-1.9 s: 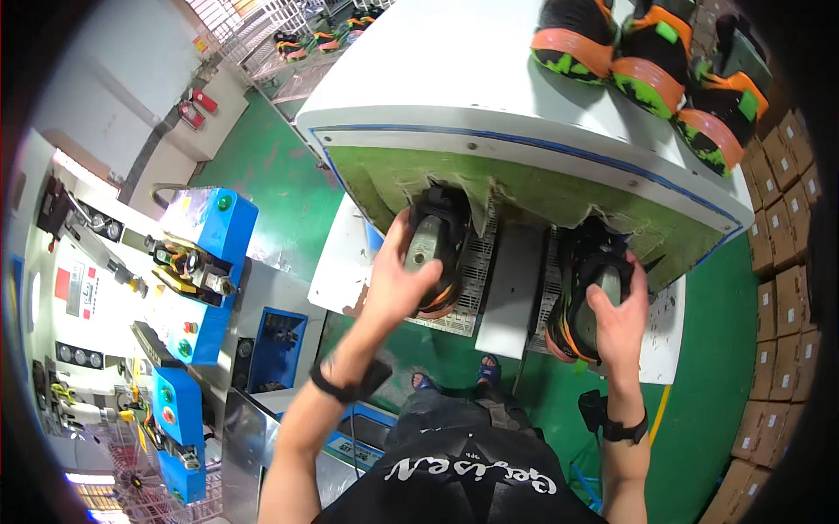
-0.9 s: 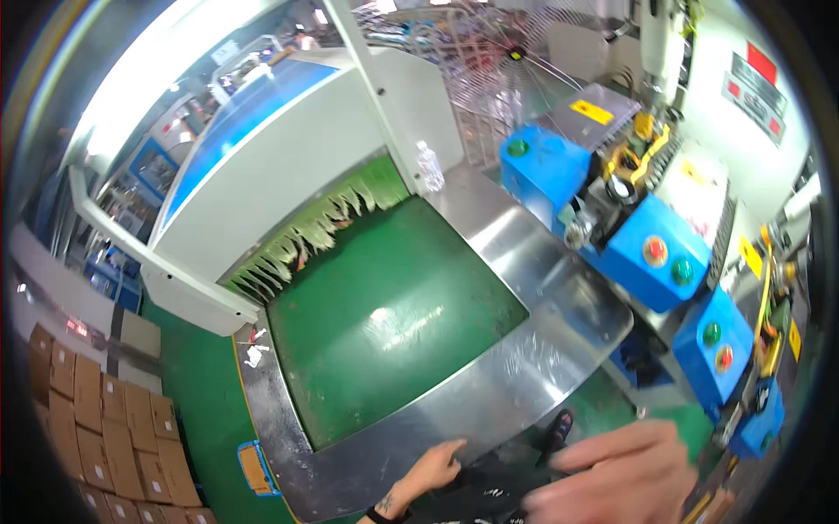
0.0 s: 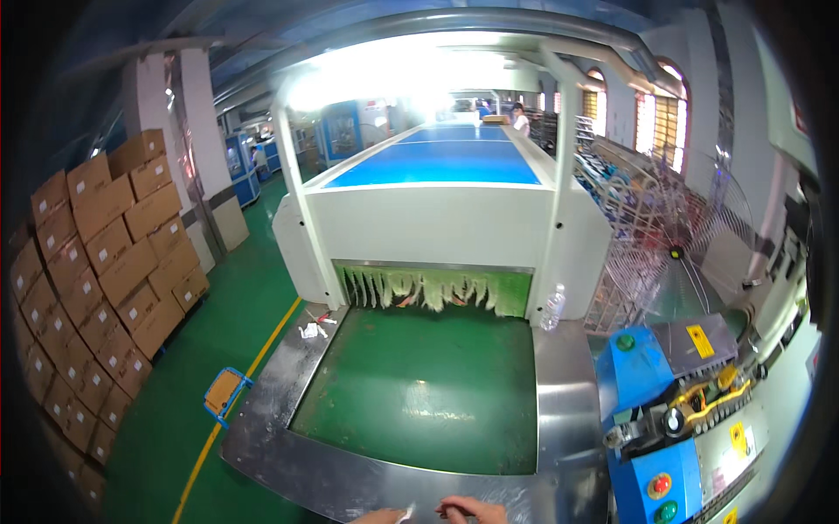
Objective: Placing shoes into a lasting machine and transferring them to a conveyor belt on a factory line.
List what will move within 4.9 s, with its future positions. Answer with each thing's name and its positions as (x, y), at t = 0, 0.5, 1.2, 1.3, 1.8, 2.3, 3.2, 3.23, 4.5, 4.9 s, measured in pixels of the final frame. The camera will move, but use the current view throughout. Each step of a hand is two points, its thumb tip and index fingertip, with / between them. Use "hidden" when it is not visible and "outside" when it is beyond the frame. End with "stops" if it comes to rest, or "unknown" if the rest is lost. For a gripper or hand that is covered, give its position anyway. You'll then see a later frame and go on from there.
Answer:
black, green and orange sneaker: (408, 299) (408, 299) (424, 300) (409, 305) (486, 493) (518, 505) hidden hidden hidden hidden
left hand: (401, 518)/(402, 515) (369, 409)/(362, 395) (365, 405)/(359, 393) (359, 400)/(352, 388) (408, 427)/(406, 414) (490, 509)/(529, 495) unknown
right hand: (452, 511)/(447, 505) (398, 440)/(396, 425) (413, 292)/(415, 288) (411, 303)/(416, 297) (500, 510)/(510, 516) outside unknown

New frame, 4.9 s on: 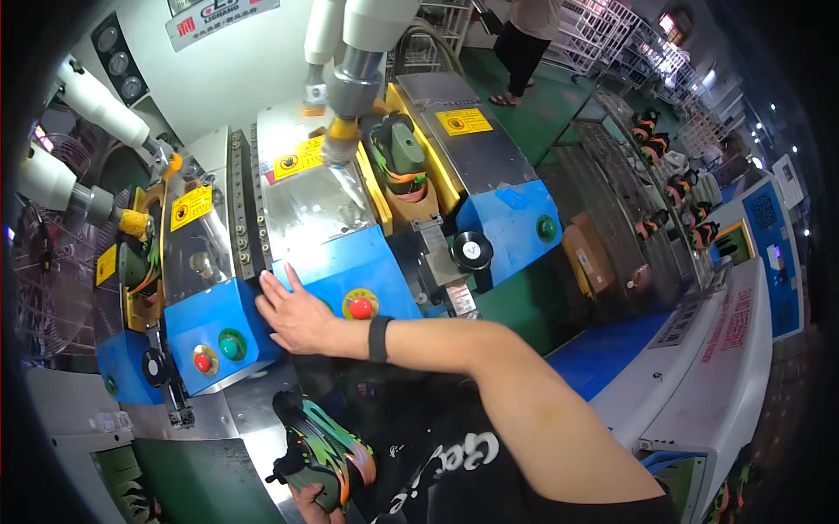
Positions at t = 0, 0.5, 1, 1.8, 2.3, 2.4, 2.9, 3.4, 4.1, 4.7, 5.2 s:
black, green and orange sneaker: (321, 452) (303, 523) (288, 510) (307, 513) stops
black, green and orange sneaker: hidden hidden outside (135, 470) outside outside outside (236, 440) (142, 340) (132, 263) (151, 261)
black, green and orange sneaker: (140, 266) (140, 266) (140, 266) (140, 266) (140, 266) (140, 266) (140, 266) (140, 266) (113, 271) (225, 488) (265, 453)
left hand: (320, 487)/(308, 471) outside (315, 506)/(300, 490) outside outside outside outside (187, 431)/(174, 409) (115, 298)/(108, 272) (234, 519)/(237, 509) (274, 482)/(262, 477)
right hand: (277, 332)/(264, 298) (345, 454)/(339, 452) (285, 494)/(275, 484) (137, 474)/(134, 475) outside outside outside (325, 448)/(308, 407) (216, 370)/(228, 326) (146, 232)/(155, 225) (153, 228)/(158, 220)

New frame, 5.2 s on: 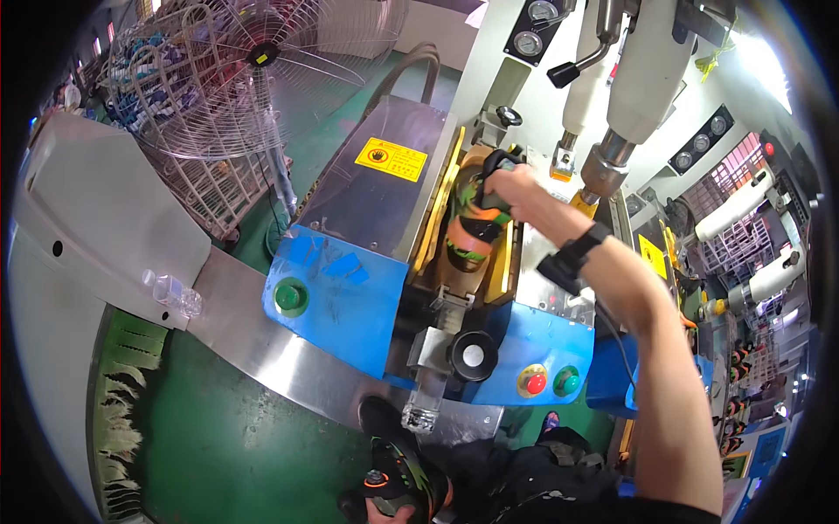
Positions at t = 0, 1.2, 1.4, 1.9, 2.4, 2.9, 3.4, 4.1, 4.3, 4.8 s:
black, green and orange sneaker: (478, 216) (501, 222) stops
black, green and orange sneaker: (397, 465) (419, 501) outside outside outside outside hidden hidden hidden hidden
left hand: (408, 503)/(370, 486) outside/(376, 508) outside outside outside outside unknown
right hand: (485, 183)/(487, 179) (535, 405)/(546, 361) (525, 453)/(528, 420) (485, 503)/(473, 468) outside/(436, 514) outside unknown

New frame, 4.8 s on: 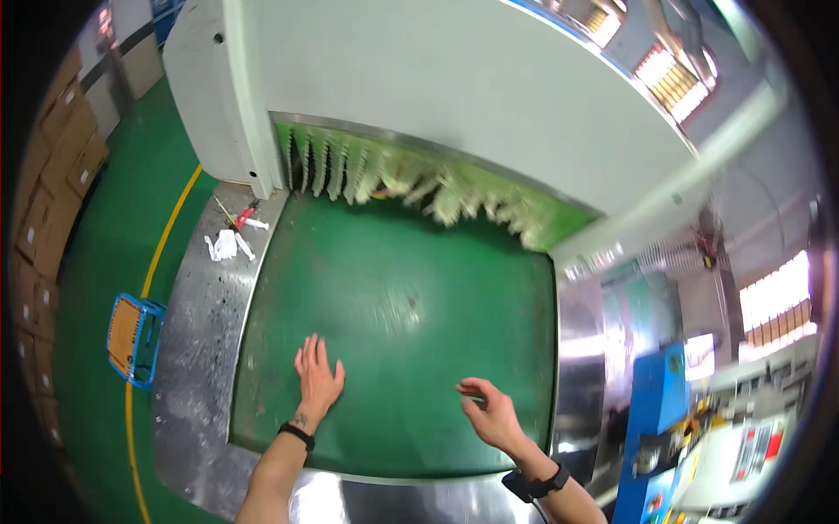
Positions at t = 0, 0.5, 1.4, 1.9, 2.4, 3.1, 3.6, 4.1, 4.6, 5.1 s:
black, green and orange sneaker: outside outside outside outside outside hidden outside outside outside (510, 501)
black, green and orange sneaker: (384, 191) (415, 178) (564, 509) outside outside outside outside outside stops
left hand: (341, 367)/(327, 344) (342, 370)/(334, 350) (542, 517)/(542, 478) outside outside outside outside outside outside (490, 512)/(486, 483)
right hand: (466, 397)/(465, 379) (397, 163)/(405, 153) outside outside unknown

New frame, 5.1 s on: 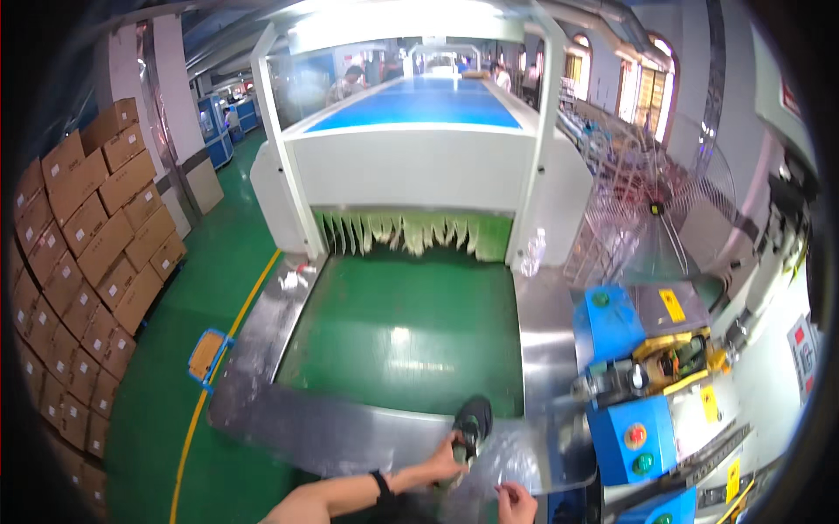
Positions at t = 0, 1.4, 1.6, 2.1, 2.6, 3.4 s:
black, green and orange sneaker: (468, 435) hidden (497, 447) stops
black, green and orange sneaker: hidden (467, 242) (450, 269) (374, 350) (511, 452) (663, 433)
left hand: (465, 465)/(461, 437) (360, 354)/(355, 338) (361, 351)/(355, 335) (364, 346)/(392, 350) (466, 462)/(503, 444) (679, 356)/(686, 349)
right hand: (502, 490)/(503, 484) (475, 236)/(475, 228) (473, 284)/(473, 269) (418, 397)/(414, 371) (505, 519)/(526, 492) (645, 484)/(655, 482)

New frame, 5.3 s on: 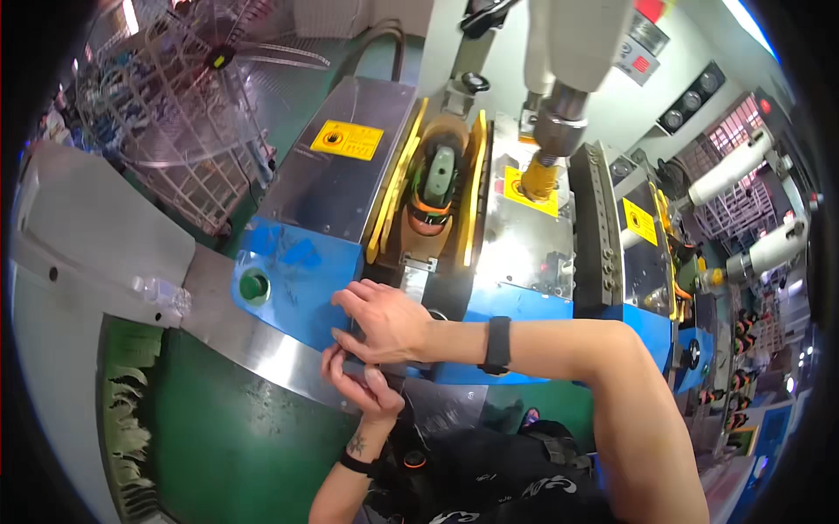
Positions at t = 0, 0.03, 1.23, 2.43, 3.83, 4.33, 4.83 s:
black, green and orange sneaker: (409, 452) (409, 452) (409, 452) outside hidden hidden hidden
black, green and orange sneaker: hidden hidden hidden hidden hidden (147, 467) (132, 433)
left hand: (375, 369)/(339, 349) (374, 364)/(339, 345) outside outside outside outside outside
right hand: (344, 335)/(341, 301) (346, 334)/(342, 302) (554, 456)/(548, 453) outside outside outside (125, 435)/(119, 423)

